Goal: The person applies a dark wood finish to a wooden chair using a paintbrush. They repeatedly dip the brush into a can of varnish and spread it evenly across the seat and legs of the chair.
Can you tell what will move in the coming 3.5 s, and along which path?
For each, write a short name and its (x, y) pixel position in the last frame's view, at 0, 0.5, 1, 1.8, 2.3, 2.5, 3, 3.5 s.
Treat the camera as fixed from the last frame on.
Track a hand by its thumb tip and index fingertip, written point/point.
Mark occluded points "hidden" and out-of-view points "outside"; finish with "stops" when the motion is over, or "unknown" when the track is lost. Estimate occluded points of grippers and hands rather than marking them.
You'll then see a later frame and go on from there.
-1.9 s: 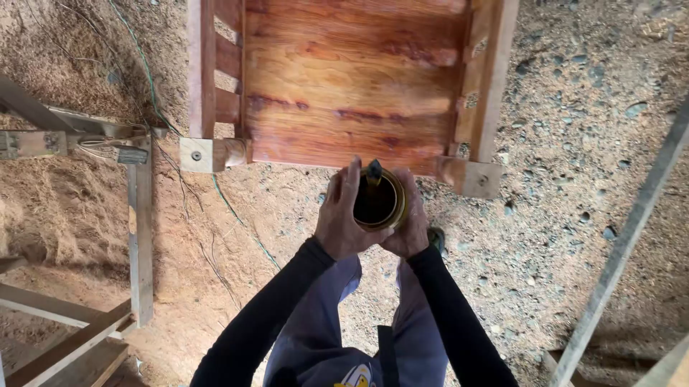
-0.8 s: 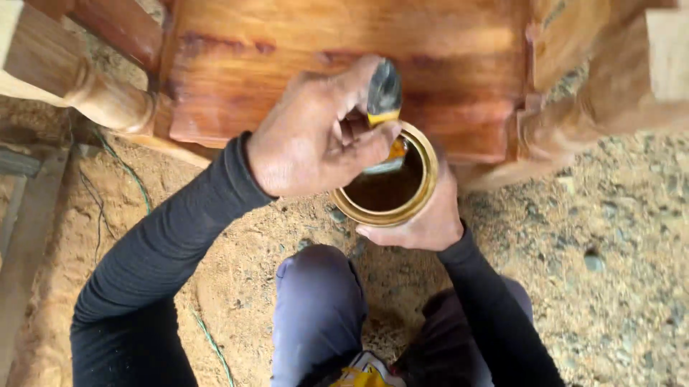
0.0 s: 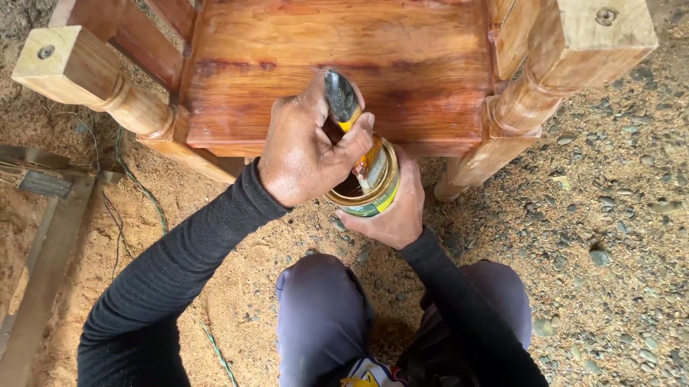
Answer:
paintbrush with black and yellow handle: (355, 135) (353, 133) (342, 126) (302, 134) (272, 133) (265, 134) (328, 164) (297, 150)
green and yellow varnish can: (364, 178) (359, 180) (355, 181) (365, 170) (362, 172) (362, 172) (363, 175) (392, 165)
left hand: (369, 118)/(348, 113) (361, 109)/(344, 108) (350, 96)/(336, 95) (302, 111)/(287, 114) (266, 110)/(255, 108) (260, 109)/(248, 106) (335, 147)/(317, 141) (295, 128)/(285, 130)
right hand: (340, 209)/(386, 144) (341, 213)/(387, 147) (340, 211)/(385, 148) (345, 201)/(393, 141) (346, 203)/(388, 142) (346, 202)/(390, 142) (348, 206)/(388, 144) (371, 200)/(420, 139)

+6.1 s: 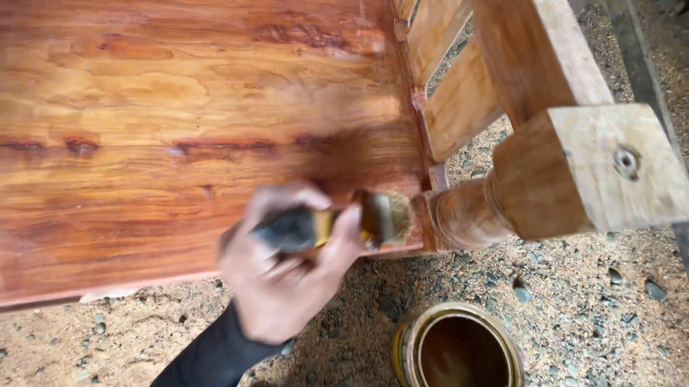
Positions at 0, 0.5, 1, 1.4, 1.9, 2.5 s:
paintbrush with black and yellow handle: (336, 224) (119, 268) (343, 204) (375, 288) (137, 374) outside
left hand: (349, 216)/(319, 203) (95, 260)/(81, 264) (336, 174)/(324, 183) (381, 255)/(372, 265) (167, 330)/(153, 346) outside

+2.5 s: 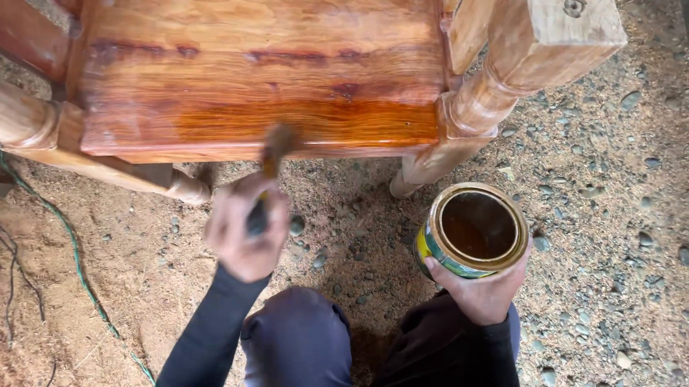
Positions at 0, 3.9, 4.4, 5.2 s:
paintbrush with black and yellow handle: (268, 177) (113, 56) (293, 30) (333, 51)
green and yellow varnish can: (473, 233) hidden hidden (410, 210)
left hand: (290, 193)/(283, 181) (127, 60)/(107, 48) (296, 42)/(294, 37) (322, 51)/(321, 50)

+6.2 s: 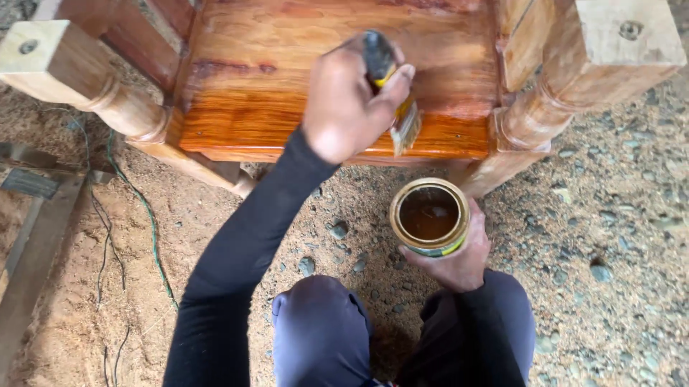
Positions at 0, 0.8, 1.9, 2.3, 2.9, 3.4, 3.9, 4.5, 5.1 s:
paintbrush with black and yellow handle: (391, 94) (429, 209) (405, 181) (396, 170) (345, 164) (450, 61) (310, 65) (490, 61) (175, 18)
green and yellow varnish can: (430, 217) (436, 220) (427, 211) (426, 208) (437, 204) (451, 206) (449, 209) (459, 215) (449, 209)
left hand: (404, 72)/(393, 71) (440, 208)/(433, 193) (410, 157)/(402, 157) (394, 143)/(384, 140) (340, 135)/(333, 139) (444, 32)/(432, 34) (308, 42)/(301, 39) (489, 40)/(478, 41) (190, 24)/(172, 15)
right hand: (402, 248)/(438, 196) (403, 243)/(444, 188) (397, 227)/(432, 187) (400, 230)/(435, 190) (406, 230)/(460, 183) (418, 229)/(464, 186) (416, 236)/(464, 188) (423, 240)/(455, 196) (416, 238)/(442, 197)

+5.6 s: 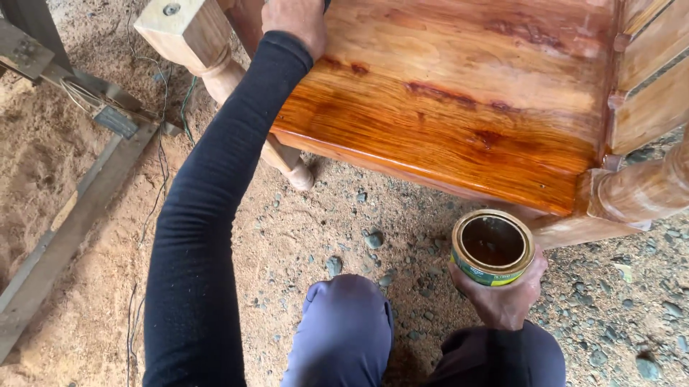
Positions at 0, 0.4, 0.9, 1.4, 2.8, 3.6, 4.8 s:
paintbrush with black and yellow handle: (324, 5) (323, 5) (302, 2) (524, 84) (281, 44) (399, 111) (464, 259)
green and yellow varnish can: (491, 248) (497, 253) (494, 262) (488, 263) (483, 274) (486, 272) (480, 269)
left hand: (313, 14)/(313, 6) (316, 14)/(312, 7) (316, 12)/(300, 6) (529, 81)/(520, 77) (287, 46)/(279, 41) (409, 92)/(396, 103) (480, 268)/(472, 252)
right hand: (459, 276)/(491, 243) (463, 293)/(497, 261) (453, 277)/(490, 246) (448, 286)/(489, 253) (444, 293)/(494, 256) (449, 293)/(514, 256) (441, 283)/(490, 243)

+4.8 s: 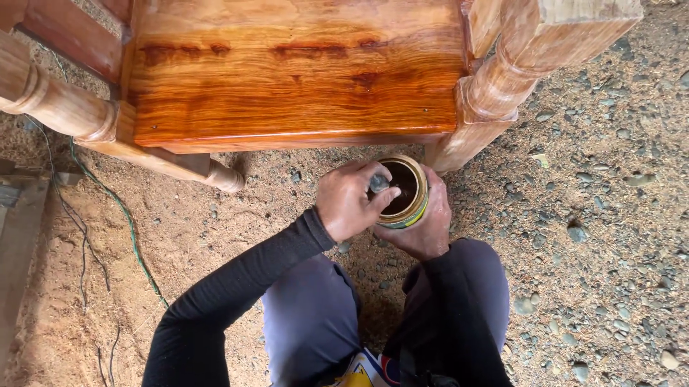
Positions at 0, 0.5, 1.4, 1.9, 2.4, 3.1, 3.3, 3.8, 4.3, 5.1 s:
paintbrush with black and yellow handle: (380, 189) (370, 168) (339, 166) (361, 177) (421, 185) (320, 178) (255, 179) (146, 184) (201, 128) outside
green and yellow varnish can: (398, 193) (395, 189) (403, 186) (478, 187) (500, 197) (487, 199) (482, 202) (457, 195) (427, 187) (458, 191)
left hand: (396, 191)/(385, 180) (371, 149)/(364, 151) (331, 147)/(325, 150) (361, 193)/(346, 189) (424, 203)/(423, 194) (324, 196)/(319, 189) (262, 193)/(255, 189) (159, 195)/(151, 192) (195, 134)/(179, 134) outside
right hand: (370, 220)/(398, 165) (372, 213)/(397, 167) (374, 215)/(412, 165) (429, 208)/(501, 169) (449, 217)/(532, 182) (440, 221)/(512, 186) (435, 222)/(508, 184) (417, 217)/(483, 178) (397, 212)/(435, 165) (455, 205)/(470, 164)

